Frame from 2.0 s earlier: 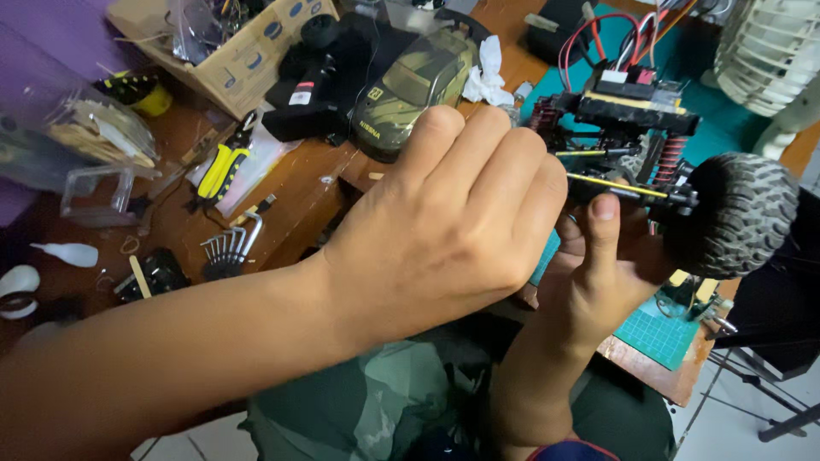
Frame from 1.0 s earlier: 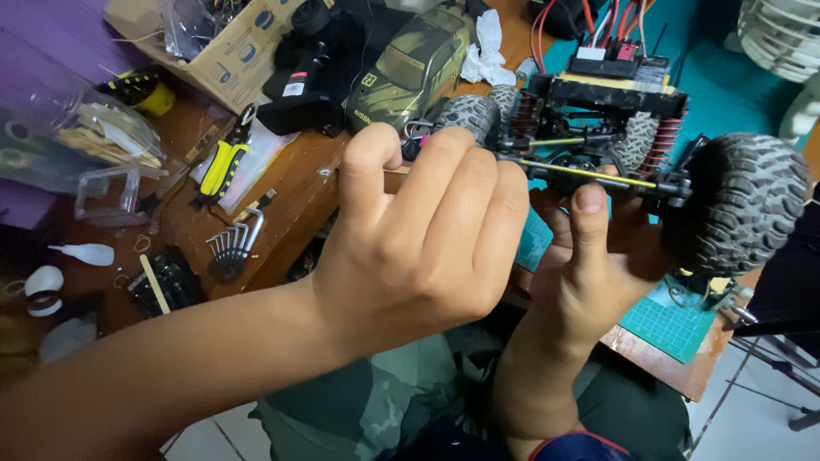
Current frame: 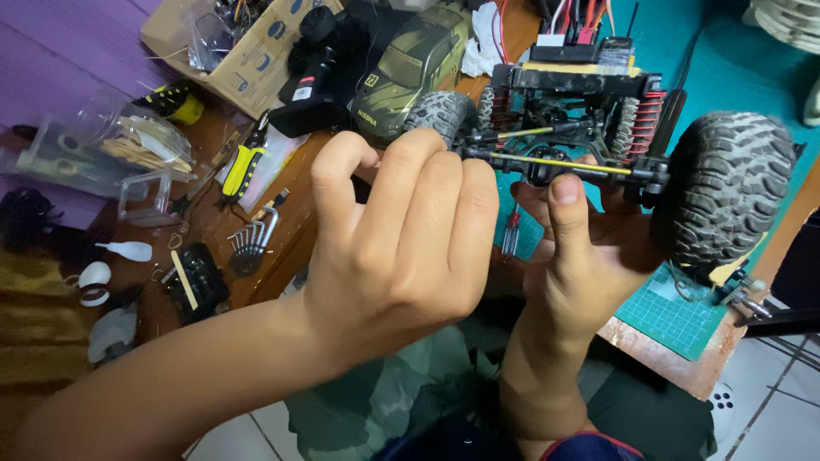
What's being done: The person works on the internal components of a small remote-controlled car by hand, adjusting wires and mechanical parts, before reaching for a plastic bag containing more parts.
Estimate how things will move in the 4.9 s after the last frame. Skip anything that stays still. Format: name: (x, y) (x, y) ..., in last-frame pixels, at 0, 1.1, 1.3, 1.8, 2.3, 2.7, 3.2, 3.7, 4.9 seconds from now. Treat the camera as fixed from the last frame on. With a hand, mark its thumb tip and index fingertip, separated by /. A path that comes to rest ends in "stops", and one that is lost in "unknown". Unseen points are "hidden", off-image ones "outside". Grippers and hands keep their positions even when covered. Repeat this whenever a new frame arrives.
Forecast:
remote-controlled car chassis with big tires: (573, 125) (589, 128) (591, 128) (592, 125) (600, 131) (588, 135) (564, 136) (498, 45) (352, 259)
left hand: (456, 185)/(460, 167) (467, 196)/(479, 191) (472, 190)/(470, 181) (470, 197)/(479, 173) (413, 132)/(403, 120) (386, 179)/(393, 168) (417, 217)/(411, 200) (412, 221)/(402, 208) (336, 277)/(336, 272)
right hand: (567, 180)/(626, 151) (580, 182)/(626, 159) (581, 183)/(622, 159) (588, 182)/(645, 153) (603, 188)/(669, 156) (592, 194)/(654, 165) (556, 185)/(571, 164) (499, 78)/outside (411, 228)/(398, 197)

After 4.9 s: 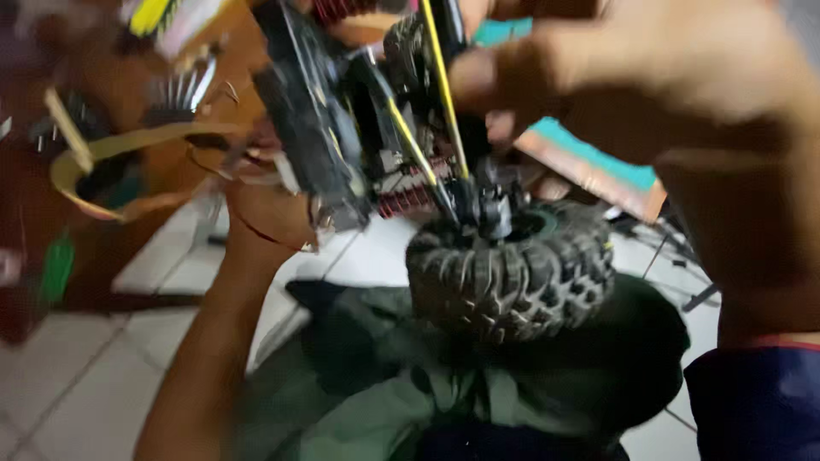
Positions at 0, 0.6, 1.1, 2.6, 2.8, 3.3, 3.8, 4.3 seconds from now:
remote-controlled car chassis with big tires: (397, 122) (497, 175) (484, 175) (478, 198) (479, 201) (477, 201) (475, 200) (477, 182)
thin metal pin: hidden (353, 249) (414, 187) (509, 243) (505, 244) (496, 247) hidden hidden
left hand: (315, 153)/(310, 147) (353, 253)/(330, 228) (486, 239)/(431, 176) (529, 264)/(532, 235) (512, 267)/(528, 229) (524, 269)/(523, 242) (517, 219)/(513, 199) (536, 212)/(535, 208)
right hand: (513, 81)/(473, 37) (529, 195)/(483, 139) (504, 210)/(473, 159) (535, 273)/(502, 247) (532, 274)/(500, 248) (525, 276)/(498, 246) (520, 274)/(494, 244) (538, 254)/(507, 232)

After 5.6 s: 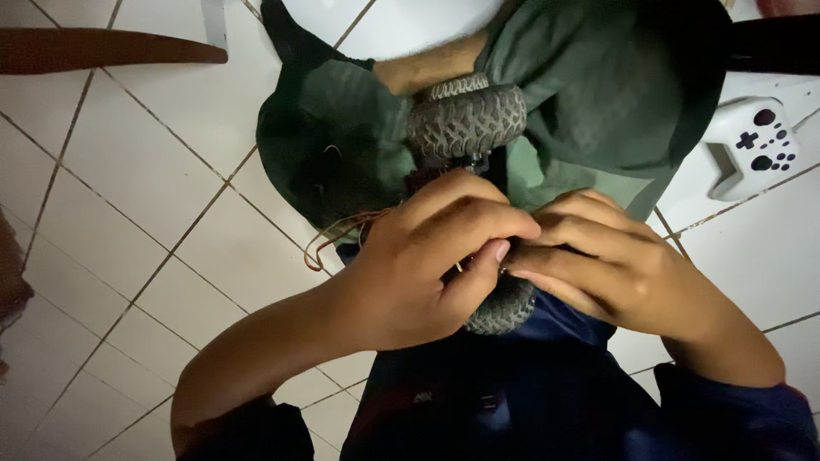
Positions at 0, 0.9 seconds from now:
remote-controlled car chassis with big tires: (459, 166) (461, 200)
left hand: (503, 245)/(526, 229) (516, 301)/(505, 287)

